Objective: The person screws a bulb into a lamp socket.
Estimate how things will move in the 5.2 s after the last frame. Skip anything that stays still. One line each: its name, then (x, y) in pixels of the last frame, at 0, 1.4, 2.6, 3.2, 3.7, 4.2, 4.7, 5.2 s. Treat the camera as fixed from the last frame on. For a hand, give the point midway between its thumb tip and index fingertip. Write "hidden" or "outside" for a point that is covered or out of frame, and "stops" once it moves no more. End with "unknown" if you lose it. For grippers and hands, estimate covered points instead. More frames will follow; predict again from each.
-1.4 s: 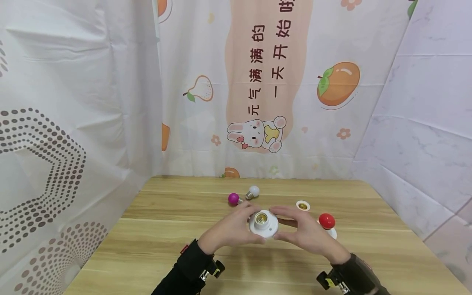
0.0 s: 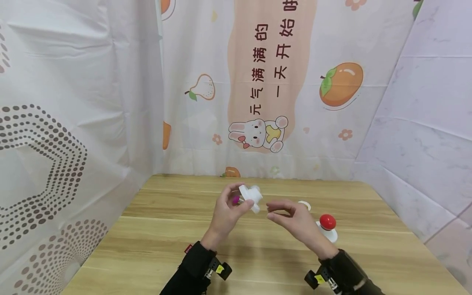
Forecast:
white round lamp socket: (251, 197) (231, 186) (233, 187) (233, 187) (236, 189) (238, 190) (241, 192) (247, 192)
magenta light bulb: (235, 200) (235, 200) hidden (234, 209) (246, 210) (258, 207) (266, 201) (273, 190)
left hand: (252, 194) (230, 180) (232, 180) (233, 180) (236, 182) (238, 184) (241, 186) (247, 186)
right hand: (272, 212) (257, 190) (236, 204) (238, 213) (249, 215) (260, 214) (265, 205) (276, 192)

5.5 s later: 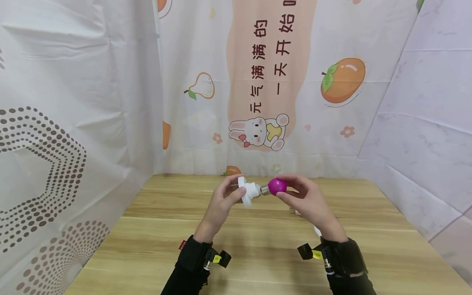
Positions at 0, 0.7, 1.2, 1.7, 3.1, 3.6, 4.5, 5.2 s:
left hand: (249, 183) (253, 185) (254, 185) stops

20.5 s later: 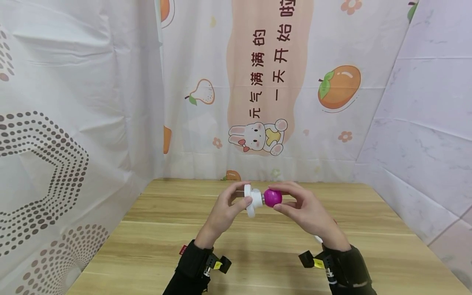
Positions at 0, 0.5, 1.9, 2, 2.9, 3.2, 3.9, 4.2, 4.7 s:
magenta light bulb: (273, 197) (272, 198) (272, 198) (273, 199) (274, 200) (273, 200) (270, 196) (268, 190) (267, 184)
right hand: (275, 200) (275, 199) (276, 197) (276, 197) (277, 197) (277, 197) (274, 194) (269, 204) (260, 205)

